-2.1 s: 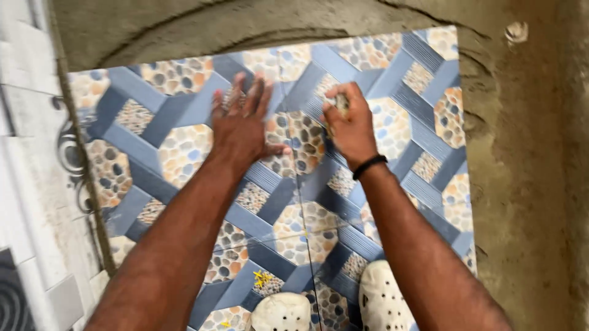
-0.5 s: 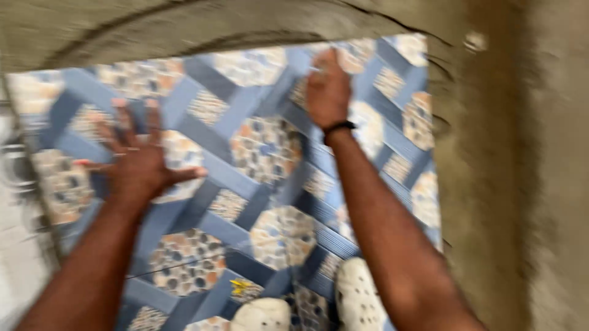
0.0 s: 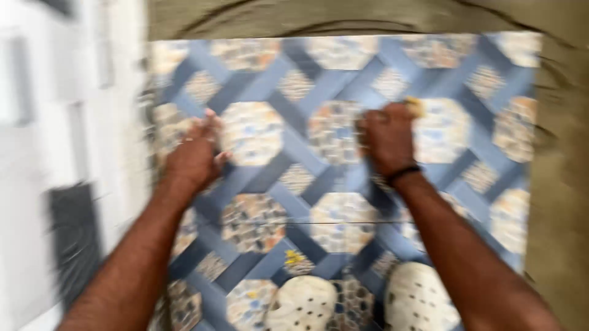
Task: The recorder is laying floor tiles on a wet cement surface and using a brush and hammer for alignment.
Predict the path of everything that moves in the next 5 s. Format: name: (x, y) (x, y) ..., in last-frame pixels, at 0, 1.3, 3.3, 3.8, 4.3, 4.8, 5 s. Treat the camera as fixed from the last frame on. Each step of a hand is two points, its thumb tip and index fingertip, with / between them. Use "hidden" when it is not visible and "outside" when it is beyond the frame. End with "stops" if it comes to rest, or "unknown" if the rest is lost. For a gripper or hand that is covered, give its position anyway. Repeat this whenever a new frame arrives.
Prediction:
small hammer with yellowish handle: (391, 120) (390, 125) (390, 125) (390, 125) (386, 122) (383, 120) (354, 93)
left hand: (229, 155)/(209, 112) (306, 96)/(305, 94) (335, 50)/(343, 39) (340, 57)/(335, 52) (336, 31)/(336, 27) (303, 36)/(304, 34) (235, 69)/(228, 68)
right hand: (368, 130)/(371, 120) (335, 219)/(335, 218) unknown

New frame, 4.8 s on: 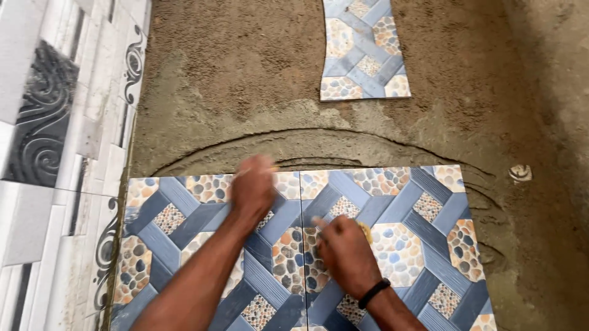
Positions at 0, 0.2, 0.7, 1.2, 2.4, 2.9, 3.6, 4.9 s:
small hammer with yellowish handle: (345, 237) (311, 220) (278, 184) (384, 181) (384, 184) stops
yellow cross tile spacer: hidden (197, 215) (199, 218) (271, 193) (309, 175) (310, 175) (309, 175) hidden
left hand: (262, 176)/(264, 173) (202, 212)/(196, 212) (200, 223)/(190, 216) (268, 193)/(265, 192) (296, 170)/(295, 175) (298, 173)/(298, 174) (300, 175)/(299, 173) (306, 166)/(301, 170)
right hand: (318, 240)/(315, 218) (316, 198)/(312, 190) (270, 182)/(267, 175) (383, 179)/(382, 171) stops

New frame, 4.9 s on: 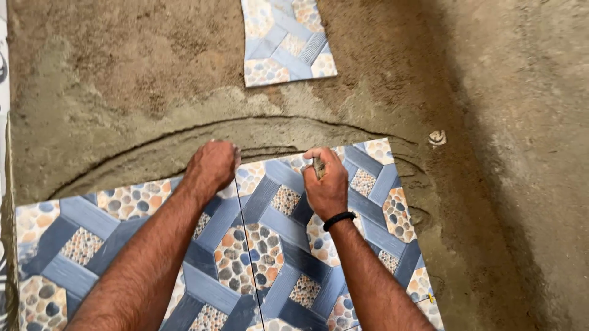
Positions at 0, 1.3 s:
small hammer with yellowish handle: (318, 168) (285, 211)
left hand: (234, 156)/(229, 161) (172, 259)/(131, 234)
right hand: (309, 165)/(309, 156) (278, 210)/(277, 203)

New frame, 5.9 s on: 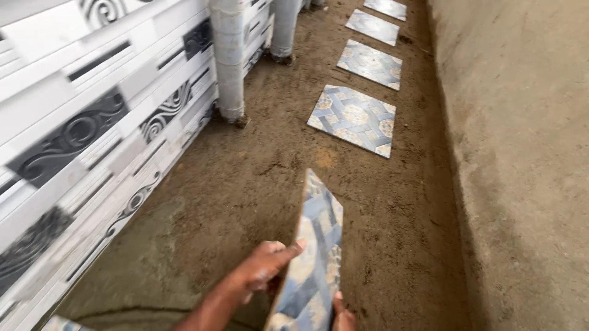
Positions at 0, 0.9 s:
cut blue pebble-pattern tile piece: (311, 262) outside
left hand: (301, 250)/(295, 267) outside
right hand: (328, 310)/(316, 316) outside

